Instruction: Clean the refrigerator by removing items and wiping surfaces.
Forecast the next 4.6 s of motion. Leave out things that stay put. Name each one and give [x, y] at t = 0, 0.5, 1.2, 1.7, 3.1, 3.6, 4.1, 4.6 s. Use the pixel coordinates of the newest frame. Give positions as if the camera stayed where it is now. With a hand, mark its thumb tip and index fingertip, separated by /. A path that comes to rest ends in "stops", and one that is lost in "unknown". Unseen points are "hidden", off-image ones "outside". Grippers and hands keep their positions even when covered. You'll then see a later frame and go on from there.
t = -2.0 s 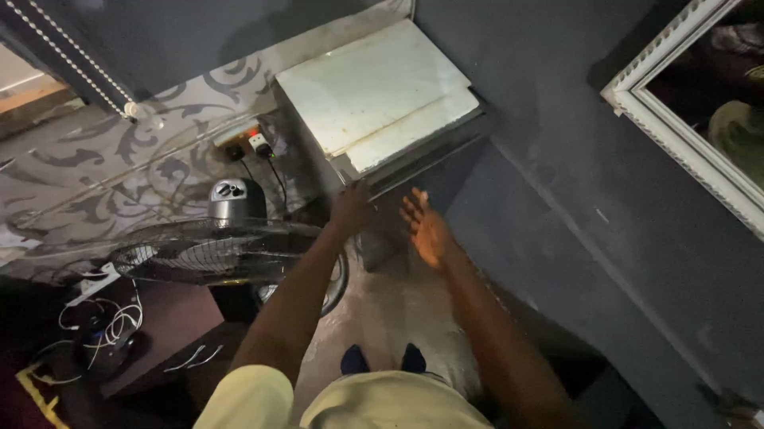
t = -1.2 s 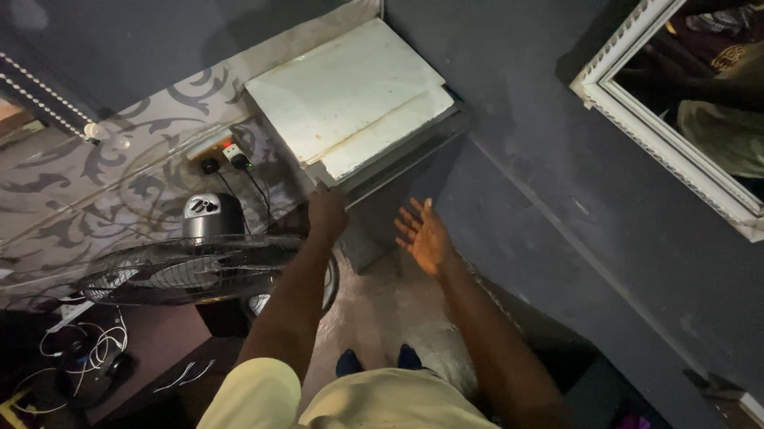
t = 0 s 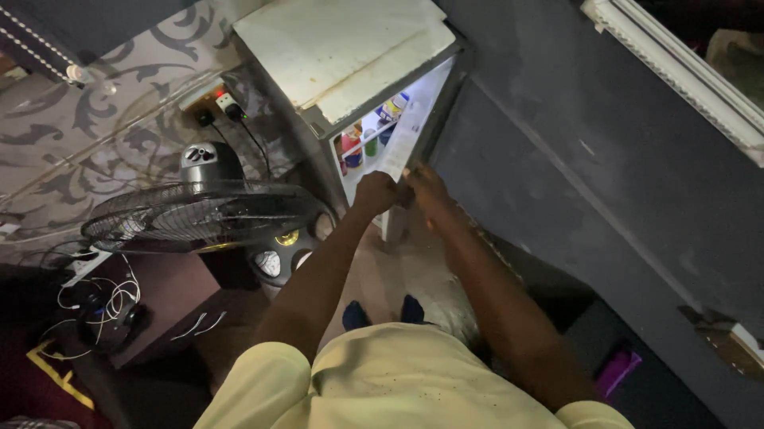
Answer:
gray refrigerator door with white interior: [420, 143] [430, 162] [453, 158] [457, 153] [475, 149] stops
left hand: [397, 193]/[391, 190] [389, 192]/[394, 183] [361, 199]/[369, 193] [367, 198]/[373, 192] [378, 193]/[378, 179] [374, 180]/[367, 159] [367, 157]/[359, 135] [366, 137]/[356, 119]
right hand: [405, 171]/[411, 162] [446, 196]/[443, 172] [495, 192]/[508, 166] [482, 199]/[518, 164] [465, 200]/[491, 169] [430, 184]/[450, 148] [406, 148]/[423, 116] [386, 127]/[404, 105]

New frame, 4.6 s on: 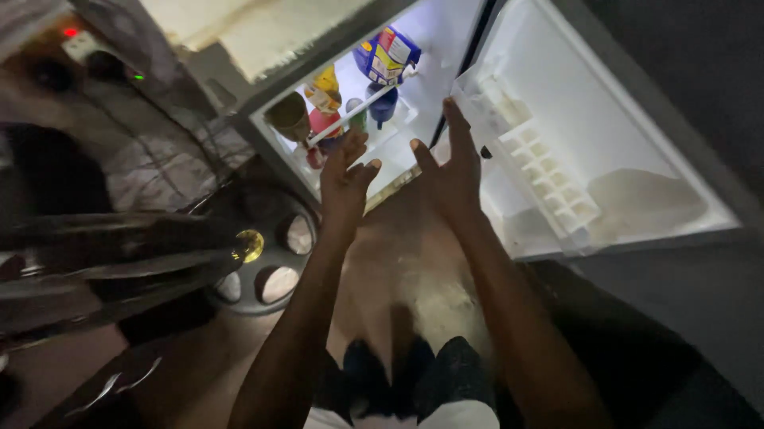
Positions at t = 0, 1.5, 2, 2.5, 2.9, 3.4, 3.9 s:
olive-yellow mug: [288, 117] [288, 117] [294, 135] [309, 156] [347, 175] [380, 179] [399, 185]
left hand: [377, 165]/[356, 131] [339, 147]/[297, 134] [340, 149]/[287, 134] [350, 152]/[294, 134] [371, 162]/[327, 124] [391, 163]/[375, 126] [414, 170]/[396, 130]
right hand: [415, 146]/[449, 99] [326, 135]/[327, 117] [312, 136]/[308, 127] [339, 137]/[334, 134] [400, 151]/[396, 150] [449, 145]/[435, 141] [425, 176]/[451, 138]

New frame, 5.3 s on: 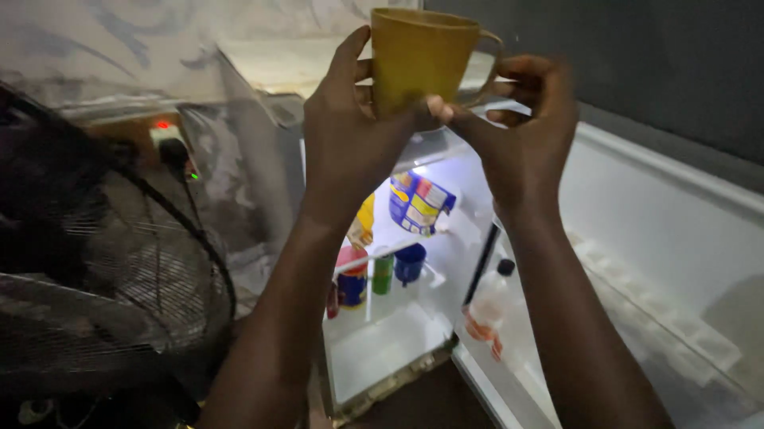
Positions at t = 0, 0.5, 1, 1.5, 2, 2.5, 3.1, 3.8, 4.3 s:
olive-yellow mug: [421, 64] [344, 13] [333, 12] outside outside outside outside [293, 33] [293, 33]
left hand: [443, 103]/[372, 22] [355, 32]/outside [341, 26]/outside outside outside outside outside [366, 16]/outside [409, 220]/[395, 187]
right hand: [436, 109]/[506, 66] [381, 44]/[392, 3] [372, 41]/outside outside outside outside outside [464, 30]/outside [482, 181]/[487, 149]

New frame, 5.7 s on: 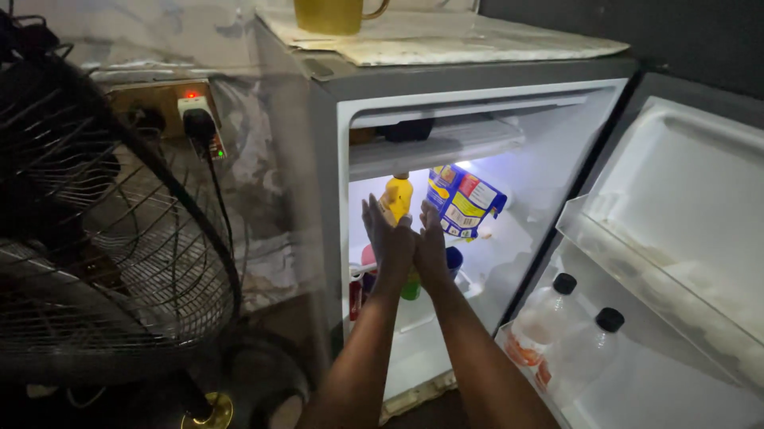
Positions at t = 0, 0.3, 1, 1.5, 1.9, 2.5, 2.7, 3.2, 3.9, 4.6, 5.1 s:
olive-yellow mug: [328, 12] [328, 12] [328, 12] [328, 12] [328, 12] [328, 12] [328, 12] [328, 12] outside outside outside
Maltina bottle: [396, 200] [396, 200] [409, 210] [436, 225] [469, 221] [506, 122] [501, 102] outside outside outside outside
left hand: [404, 216]/[367, 195] [401, 212]/[364, 193] [406, 218]/[383, 200] [434, 230]/[429, 218] [472, 224]/[463, 205] [521, 142]/[481, 91] [510, 126]/[474, 80] outside outside outside outside
right hand: [406, 231]/[423, 202] [400, 221]/[418, 196] [409, 229]/[415, 210] [452, 250]/[459, 244] [485, 243]/[485, 218] [503, 164]/[533, 123] [502, 146]/[522, 102] [461, 44]/outside outside outside outside

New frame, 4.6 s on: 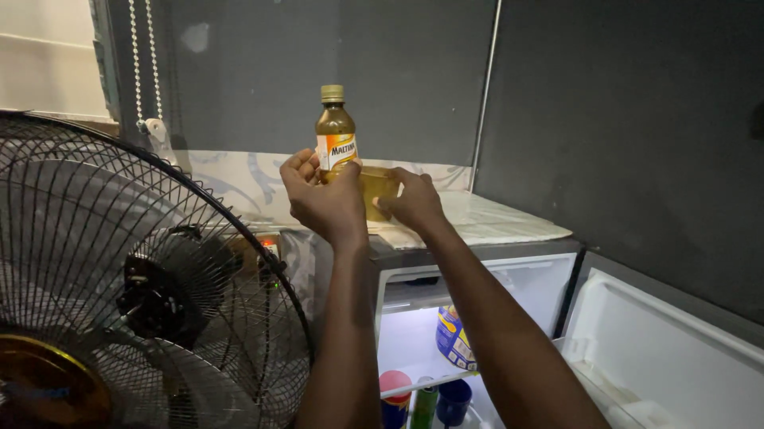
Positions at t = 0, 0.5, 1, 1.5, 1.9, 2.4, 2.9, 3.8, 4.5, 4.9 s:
olive-yellow mug: [378, 193] [430, 191] [542, 209] [625, 240] [646, 313] outside hidden hidden hidden hidden
Maltina bottle: [337, 149] [374, 161] [460, 166] [488, 190] [418, 268] outside outside hidden hidden hidden
left hand: [354, 160]/[311, 154] [392, 181]/[351, 168] [490, 164]/[441, 137] [560, 142]/[480, 72] [510, 185]/[423, 84] outside/[545, 302] unknown
right hand: [378, 206]/[391, 174] [431, 190]/[454, 181] [562, 183]/[594, 169] [717, 198]/outside outside outside unknown

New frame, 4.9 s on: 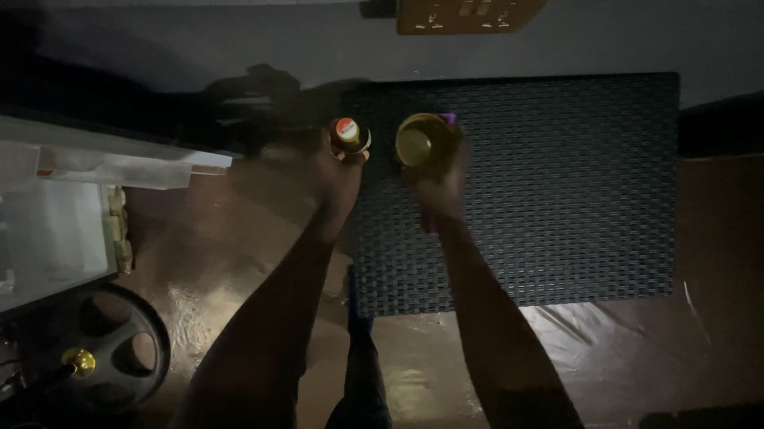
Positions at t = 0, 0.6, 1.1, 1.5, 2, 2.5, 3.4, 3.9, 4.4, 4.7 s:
olive-yellow mug: [425, 143] [438, 135] [424, 136] [411, 113] [411, 113] [411, 113] [411, 113] [411, 113] hidden hidden
Maltina bottle: [350, 136] [362, 136] [368, 133] [360, 113] [360, 113] [360, 113] [360, 113] [360, 113] hidden hidden
purple cloth: [446, 123] [485, 167] [477, 174] [477, 174] [443, 199] [275, 274] outside outside outside outside
left hand: [362, 146]/[347, 127] [368, 151]/[358, 126] [378, 146]/[363, 124] [372, 168]/[332, 124] [355, 184]/[320, 152] [300, 241]/[305, 221] outside outside outside outside
right hand: [407, 172]/[435, 118] [415, 158]/[468, 119] [401, 158]/[428, 121] [467, 172]/[509, 183] [436, 196]/[443, 190] [299, 272]/[300, 251] outside outside outside outside

